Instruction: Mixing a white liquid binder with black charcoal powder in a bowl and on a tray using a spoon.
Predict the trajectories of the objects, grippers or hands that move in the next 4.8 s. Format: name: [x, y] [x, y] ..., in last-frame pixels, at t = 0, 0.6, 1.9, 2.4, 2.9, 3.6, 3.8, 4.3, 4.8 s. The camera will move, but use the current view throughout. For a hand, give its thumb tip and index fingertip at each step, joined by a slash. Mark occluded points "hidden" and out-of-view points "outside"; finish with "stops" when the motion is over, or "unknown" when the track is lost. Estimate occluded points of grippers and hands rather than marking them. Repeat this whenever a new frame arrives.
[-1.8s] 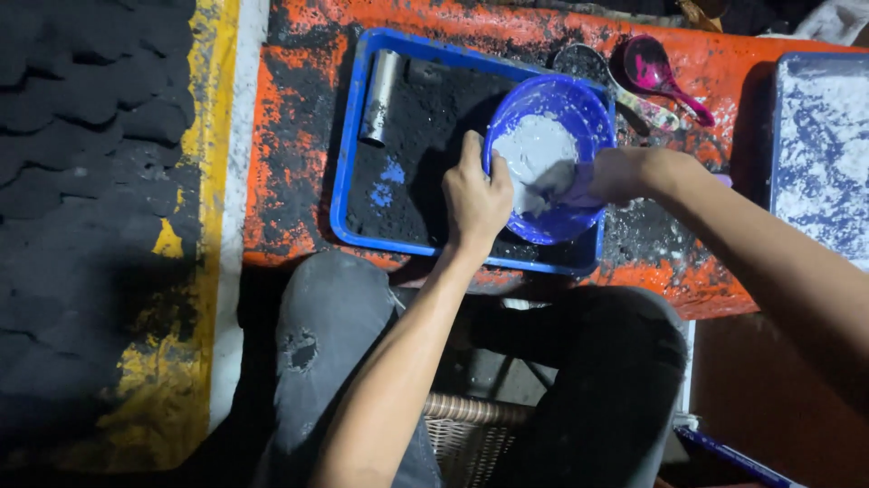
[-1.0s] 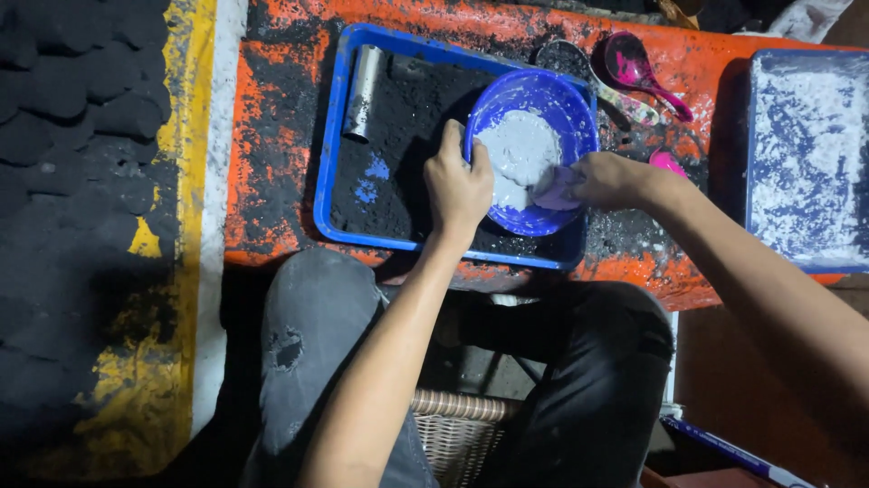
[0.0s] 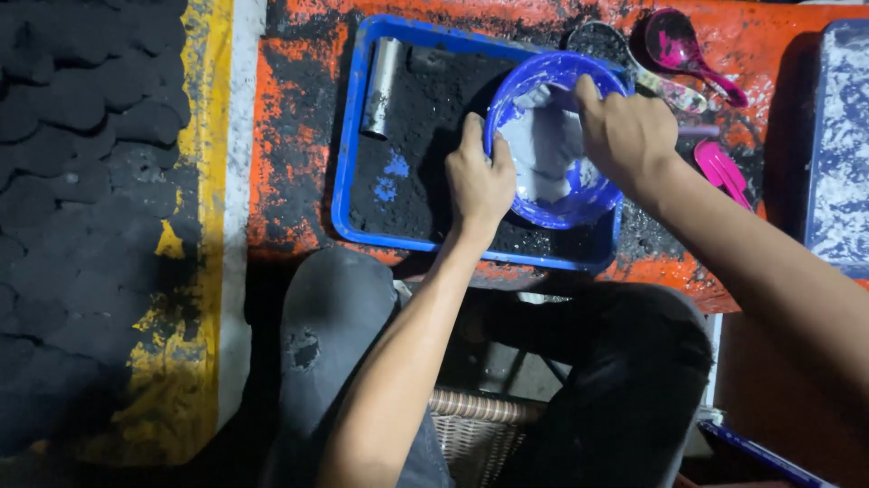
lilac plastic spatula spoon: [638, 129] [609, 151] [613, 133] [667, 180] [607, 174] [597, 143] [598, 167] [604, 137] [657, 179]
right hand: [597, 106]/[595, 100] [602, 141]/[617, 131] [585, 146]/[569, 135] [629, 178]/[628, 172] [581, 165]/[592, 148] [595, 149]/[619, 121] [586, 167]/[610, 157] [568, 136]/[570, 143] [625, 178]/[613, 168]

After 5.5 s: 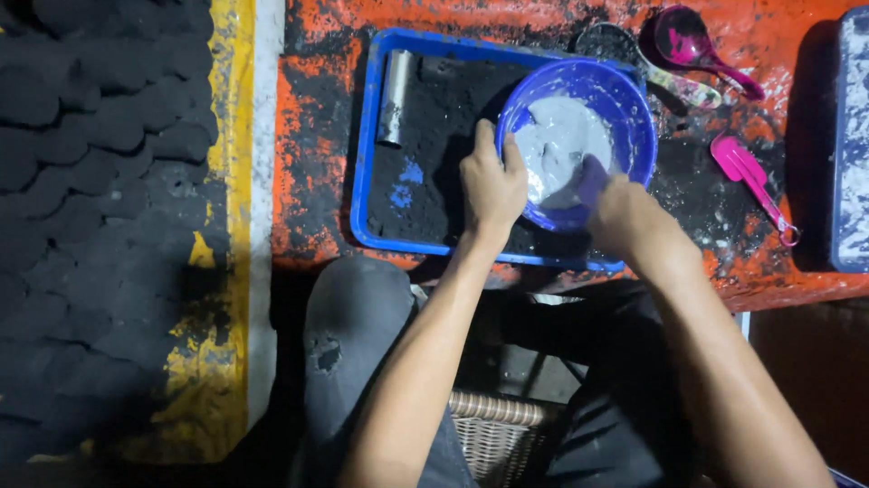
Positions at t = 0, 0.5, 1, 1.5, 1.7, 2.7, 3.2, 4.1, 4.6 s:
blue-purple plastic mixing bowl: [576, 144] [575, 139] [579, 140] [576, 142] [573, 141] [573, 149] [567, 151] [562, 157] [567, 159]
lilac plastic spatula spoon: [611, 206] [631, 130] [628, 99] [599, 104] [594, 103] [595, 120] [579, 116] [644, 153] [685, 132]
left hand: [507, 136]/[499, 131] [508, 139]/[495, 112] [509, 135]/[495, 111] [514, 117]/[501, 117] [509, 116]/[501, 125] [512, 109]/[502, 108] [511, 104]/[503, 117] [517, 108]/[507, 118] [519, 109]/[511, 119]
right hand: [592, 208]/[607, 199] [598, 108]/[624, 124] [593, 100]/[604, 118] [581, 124]/[561, 112] [578, 129]/[566, 126] [566, 148]/[571, 140] [562, 143]/[546, 134] [590, 159]/[586, 158] [609, 152]/[640, 144]

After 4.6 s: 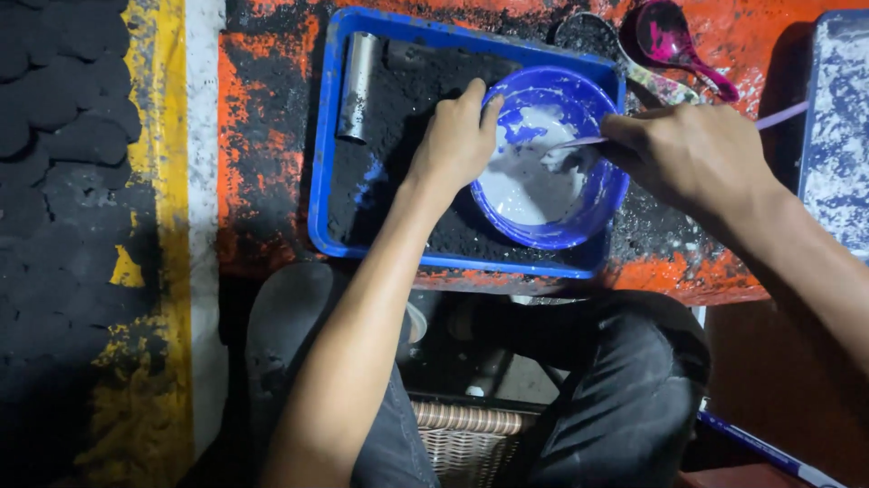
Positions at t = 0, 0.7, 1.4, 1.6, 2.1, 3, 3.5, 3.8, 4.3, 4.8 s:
blue-purple plastic mixing bowl: [550, 157] [547, 156] [555, 159] [558, 163] [557, 163] [562, 141] [550, 142] [560, 141] [567, 154] [557, 149]
lilac plastic spatula spoon: [676, 134] [645, 115] [674, 154] [666, 180] [612, 202] [591, 175] [681, 129] [657, 116] [610, 214] [626, 146]
left hand: [500, 101]/[491, 111] [499, 100]/[491, 109] [521, 107]/[505, 113] [516, 117]/[503, 119] [512, 112]/[498, 120] [506, 97]/[496, 102] [498, 92]/[485, 99] [507, 94]/[499, 105] [513, 109]/[504, 108] [495, 105]/[488, 112]
right hand: [596, 153]/[628, 145] [582, 133]/[615, 123] [619, 140]/[621, 138] [613, 171]/[615, 175] [569, 220]/[550, 215] [578, 166]/[562, 165] [627, 107]/[645, 103] [616, 111]/[612, 86] [567, 206]/[565, 203] [595, 137]/[599, 106]

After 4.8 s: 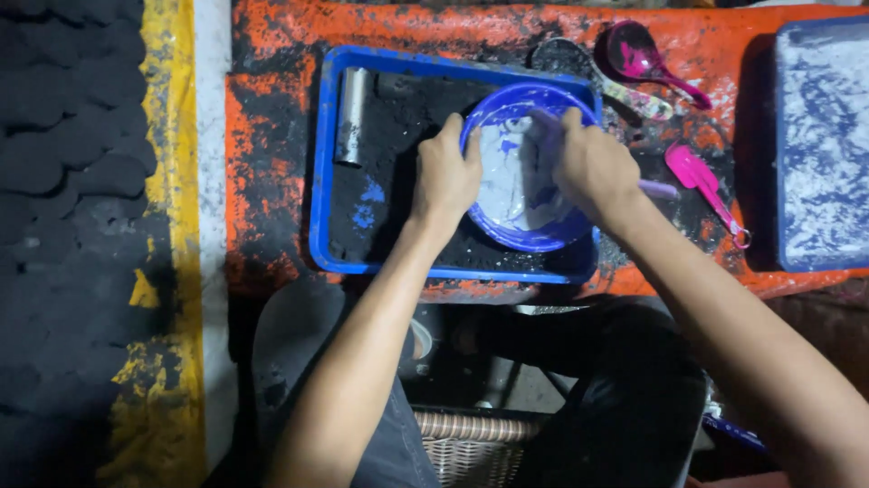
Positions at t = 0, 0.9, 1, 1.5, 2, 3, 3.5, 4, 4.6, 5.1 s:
blue-purple plastic mixing bowl: [534, 165] [537, 176] [535, 176] [536, 172] [531, 178] [527, 165] [542, 181] [540, 178] [534, 175] [534, 172]
lilac plastic spatula spoon: [600, 159] [622, 161] [602, 156] [577, 132] [596, 163] [632, 171] [574, 232] [671, 169] [581, 174] [587, 154]
left hand: [473, 128]/[469, 135] [484, 127]/[477, 134] [484, 129]/[477, 138] [481, 126]/[473, 145] [480, 123]/[471, 146] [486, 119]/[477, 130] [500, 138]/[485, 124] [495, 129]/[482, 114] [476, 127]/[469, 137] [481, 123]/[471, 127]
right hand: [570, 152]/[573, 124] [576, 151]/[585, 137] [568, 145]/[569, 124] [513, 144]/[523, 150] [554, 160]/[542, 162] [582, 153]/[583, 139] [534, 235]/[525, 244] [621, 139]/[625, 147] [550, 172]/[546, 165] [550, 150]/[543, 129]

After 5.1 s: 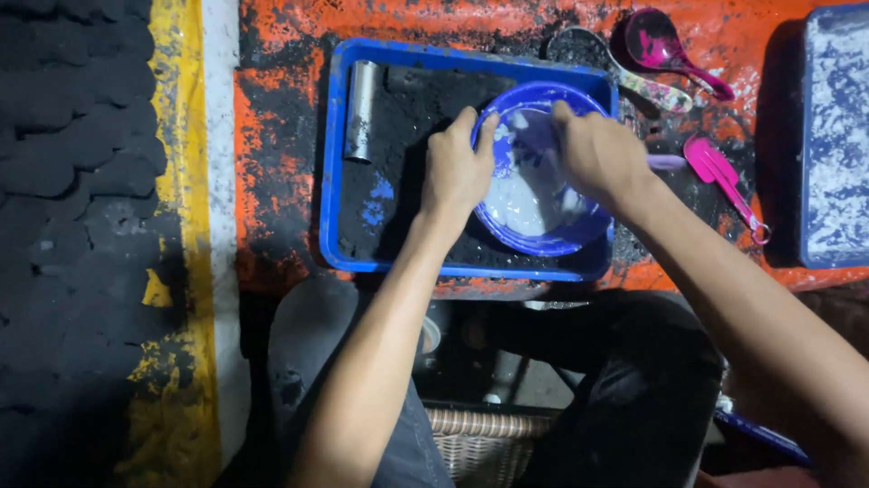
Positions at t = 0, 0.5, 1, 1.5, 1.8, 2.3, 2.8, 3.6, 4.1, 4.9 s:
lilac plastic spatula spoon: [600, 149] [582, 132] [652, 179] [605, 206] [596, 217] [586, 228] [601, 242] [671, 164] [673, 129] [647, 171]
left hand: [492, 118]/[481, 122] [496, 121]/[484, 137] [499, 132]/[490, 143] [499, 141]/[490, 156] [499, 134]/[490, 149] [497, 127]/[487, 138] [495, 131]/[488, 137] [488, 126]/[479, 139] [490, 123]/[480, 130] [490, 123]/[482, 123]
right hand: [562, 145]/[555, 123] [545, 158]/[530, 147] [607, 189]/[608, 192] [584, 221]/[590, 231] [576, 238]/[565, 233] [553, 248]/[546, 242] [551, 229]/[558, 231] [586, 164]/[615, 170] [620, 135]/[656, 159] [614, 157]/[625, 116]

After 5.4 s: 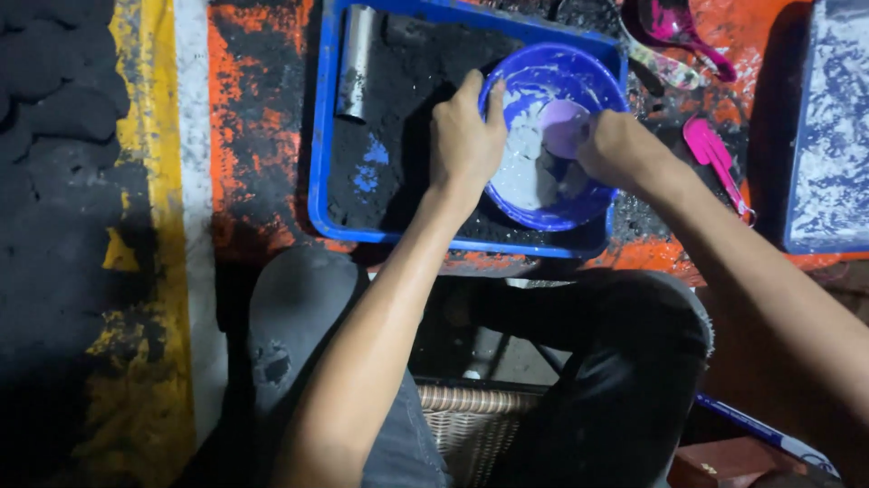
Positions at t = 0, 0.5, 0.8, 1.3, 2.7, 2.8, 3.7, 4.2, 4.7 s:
lilac plastic spatula spoon: [604, 144] [643, 140] [594, 123] [636, 100] [601, 160] [614, 194] [617, 214] [579, 185] [588, 155]
left hand: [500, 82]/[489, 93] [500, 83]/[489, 92] [500, 78]/[489, 89] [496, 79]/[479, 71] [499, 87]/[489, 92] [499, 89]/[488, 91] [501, 90]/[491, 95] [500, 93]/[487, 96] [500, 81]/[486, 102]
right hand: [585, 128]/[588, 152] [630, 117]/[627, 138] [549, 101]/[571, 106] [591, 90]/[607, 97] [555, 150]/[563, 156] [558, 186]/[570, 188] [578, 215]/[586, 197] [552, 179]/[556, 160] [561, 164]/[535, 134]

